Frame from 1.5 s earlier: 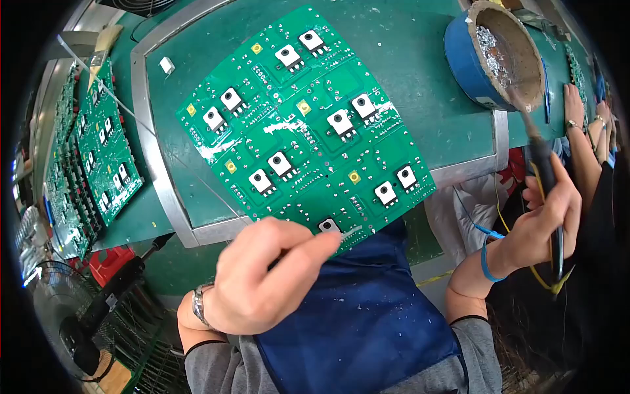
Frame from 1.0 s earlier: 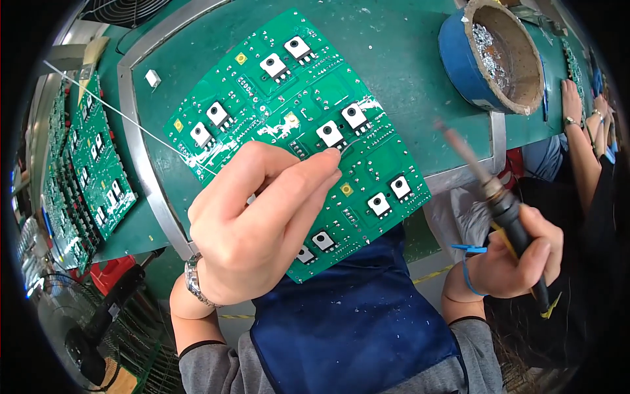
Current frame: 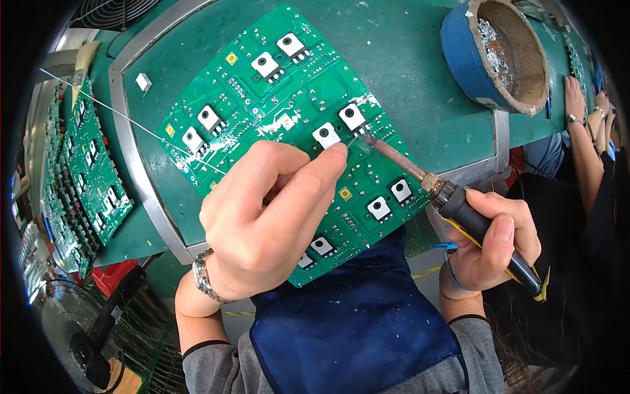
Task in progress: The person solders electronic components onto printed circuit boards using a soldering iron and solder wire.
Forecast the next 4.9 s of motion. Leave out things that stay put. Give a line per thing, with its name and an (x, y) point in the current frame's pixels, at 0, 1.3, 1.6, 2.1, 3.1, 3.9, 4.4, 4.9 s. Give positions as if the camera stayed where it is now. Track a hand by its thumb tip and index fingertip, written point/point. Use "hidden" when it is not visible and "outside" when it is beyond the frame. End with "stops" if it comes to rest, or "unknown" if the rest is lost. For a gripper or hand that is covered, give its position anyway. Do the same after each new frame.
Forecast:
green circuit board panel: (290, 146) (290, 146) (295, 158) (286, 190) (262, 223) (261, 215) (262, 198) (268, 181)
soldering iron with black handle: (455, 205) (543, 163) (490, 144) (475, 143) (479, 154) (479, 145) (459, 121) (453, 109)
length of solder wire: (179, 149) (118, 224) stops
left hand: (320, 174)/(335, 149) (199, 229)/(175, 180) (198, 208)/(199, 165) (160, 232)/(174, 178) (148, 293)/(162, 209) (155, 276)/(170, 200) (152, 305)/(160, 216) (161, 302)/(159, 208)
right hand: (504, 212)/(474, 195) (573, 183)/(557, 149) (460, 188)/(489, 145) (428, 193)/(472, 141) (432, 217)/(483, 157) (424, 205)/(483, 152) (432, 172)/(465, 124) (440, 157)/(454, 109)

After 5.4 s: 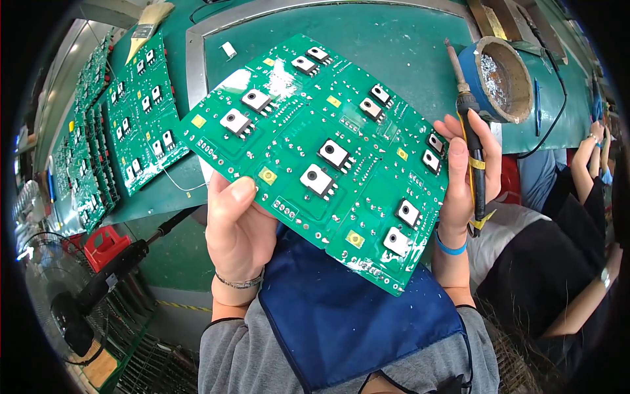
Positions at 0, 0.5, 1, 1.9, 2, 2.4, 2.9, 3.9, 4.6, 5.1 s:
green circuit board panel: (325, 143) (326, 141) (327, 137) (335, 144) (337, 144) (334, 136) (327, 130) (329, 128) (333, 129) (323, 133)
soldering iron with black handle: (468, 110) (484, 118) (482, 116) (494, 119) (497, 121) (483, 111) (474, 106) (457, 97) (454, 99) (477, 108)
left hand: (229, 187)/(253, 131) (228, 182)/(254, 122) (220, 172)/(257, 117) (228, 160)/(259, 117) (232, 160)/(262, 117) (221, 165)/(262, 117) (243, 190)/(255, 123) (268, 198)/(266, 126) (290, 212)/(259, 128) (233, 188)/(249, 127)
right hand: (457, 140)/(471, 112) (460, 148)/(487, 119) (467, 143)/(486, 115) (483, 149)/(496, 121) (485, 152)/(500, 124) (476, 140)/(490, 112) unknown

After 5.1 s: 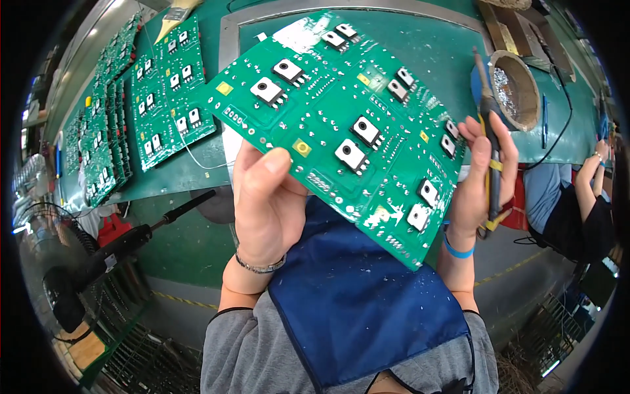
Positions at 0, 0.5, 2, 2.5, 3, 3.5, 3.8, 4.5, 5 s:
green circuit board panel: (354, 120) (355, 131) (372, 136) (392, 139) (389, 140) (401, 145) (407, 146) (403, 141) (401, 146)
soldering iron with black handle: (489, 112) (535, 154) (532, 207) (530, 172) (531, 179) (533, 153) (535, 162) (505, 120) (531, 151)
left hand: (269, 157)/(286, 107) (245, 128)/(284, 95) (247, 115)/(297, 88) (267, 111)/(316, 87) (268, 110)/(322, 91) (275, 121)/(320, 101) (279, 121)/(329, 104) (287, 134)/(327, 107) (280, 135)/(319, 111)
right hand: (483, 138)/(493, 116) (513, 189)/(541, 160) (516, 284)/(502, 228) (499, 244)/(534, 184) (498, 258)/(532, 185) (518, 217)/(537, 165) (506, 221)/(537, 175) (487, 160)/(517, 125) (493, 192)/(539, 160)

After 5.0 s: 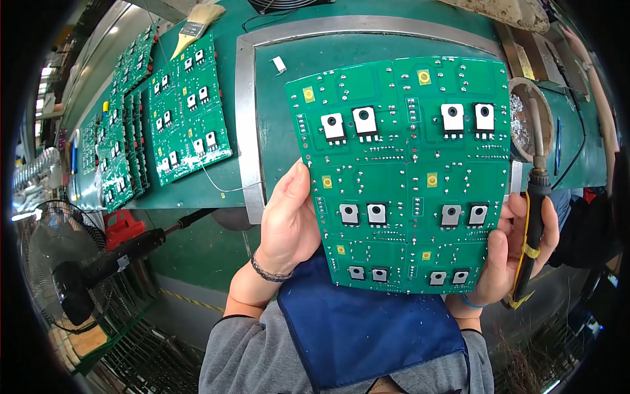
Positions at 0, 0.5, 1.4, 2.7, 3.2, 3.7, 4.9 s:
green circuit board panel: (408, 187) (409, 187) (394, 176) (391, 159) stops
soldering iron with black handle: (537, 191) (543, 196) (491, 157) (444, 206) (433, 197) (431, 196) (441, 202)
length of solder wire: (204, 166) (204, 166) (204, 166) (256, 100) (262, 104) (264, 105) (258, 98)
left hand: (293, 169)/(332, 145) (293, 166)/(338, 149) (327, 166)/(327, 140) (344, 163)/(354, 142) (346, 164)/(356, 143) (346, 162)/(356, 141) (340, 149)/(347, 130)
right hand: (495, 232)/(546, 199) (503, 252)/(551, 207) (465, 186)/(494, 156) (453, 230)/(469, 204) (441, 217)/(451, 191) (439, 216)/(449, 191) (451, 225)/(460, 201)

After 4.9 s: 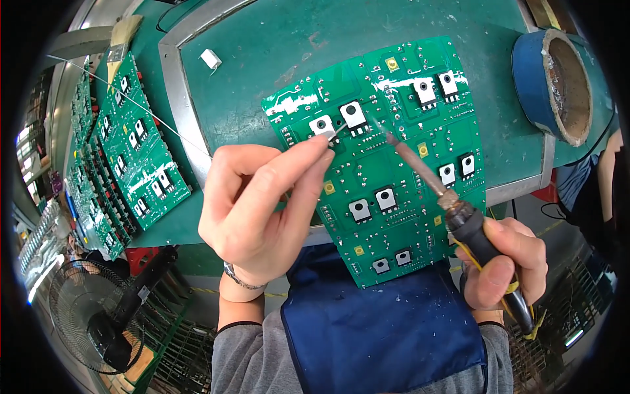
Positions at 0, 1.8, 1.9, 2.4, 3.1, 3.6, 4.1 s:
green circuit board panel: (390, 164) (428, 199) (431, 201) (430, 202) (432, 186) (439, 191) (445, 195)
soldering iron with black handle: (468, 227) (526, 134) (527, 134) (549, 131) (559, 132) (548, 138) (547, 138)
length of solder wire: (177, 134) (178, 173) stops
left hand: (317, 159)/(318, 138) (372, 277)/(373, 182) (373, 285)/(372, 190) (359, 294)/(354, 192) (378, 291)/(349, 180) (403, 311)/(350, 186) (412, 319)/(364, 206)
right hand: (479, 265)/(494, 223) (486, 177)/(529, 133) (488, 178)/(528, 134) (503, 176)/(553, 130) (544, 183)/(567, 134) (541, 189)/(557, 137) (546, 185)/(557, 136)

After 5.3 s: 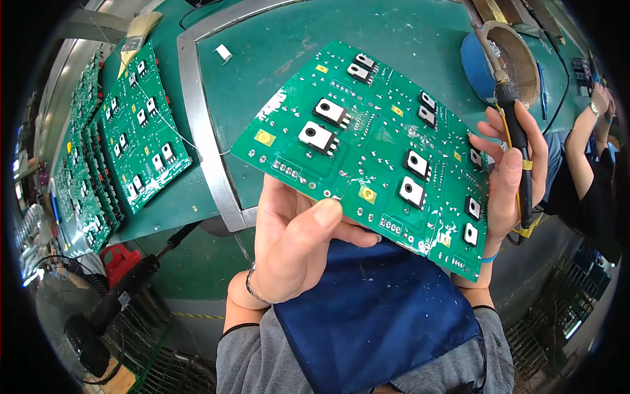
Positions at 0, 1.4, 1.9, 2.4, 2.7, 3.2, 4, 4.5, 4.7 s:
green circuit board panel: (384, 148) (382, 147) (381, 150) (384, 150) (388, 148) (388, 146) (384, 159) (376, 172) (379, 176)
soldering iron with black handle: (507, 100) (500, 103) (507, 112) (515, 118) (506, 108) (496, 106) (500, 113) (514, 118) (511, 111)
left hand: (329, 205)/(320, 139) (334, 211)/(330, 149) (321, 219)/(328, 157) (299, 210)/(320, 151) (317, 206)/(325, 138) (350, 202)/(336, 135) (334, 241)/(334, 162) (310, 255)/(316, 162) (309, 260)/(312, 164)
right hand: (517, 142)/(518, 105) (510, 144)/(509, 108) (516, 157)/(514, 116) (527, 165)/(524, 120) (524, 147)/(516, 112) (512, 139)/(505, 108) (521, 157)/(509, 118) (526, 163)/(521, 123) (523, 152)/(518, 115)

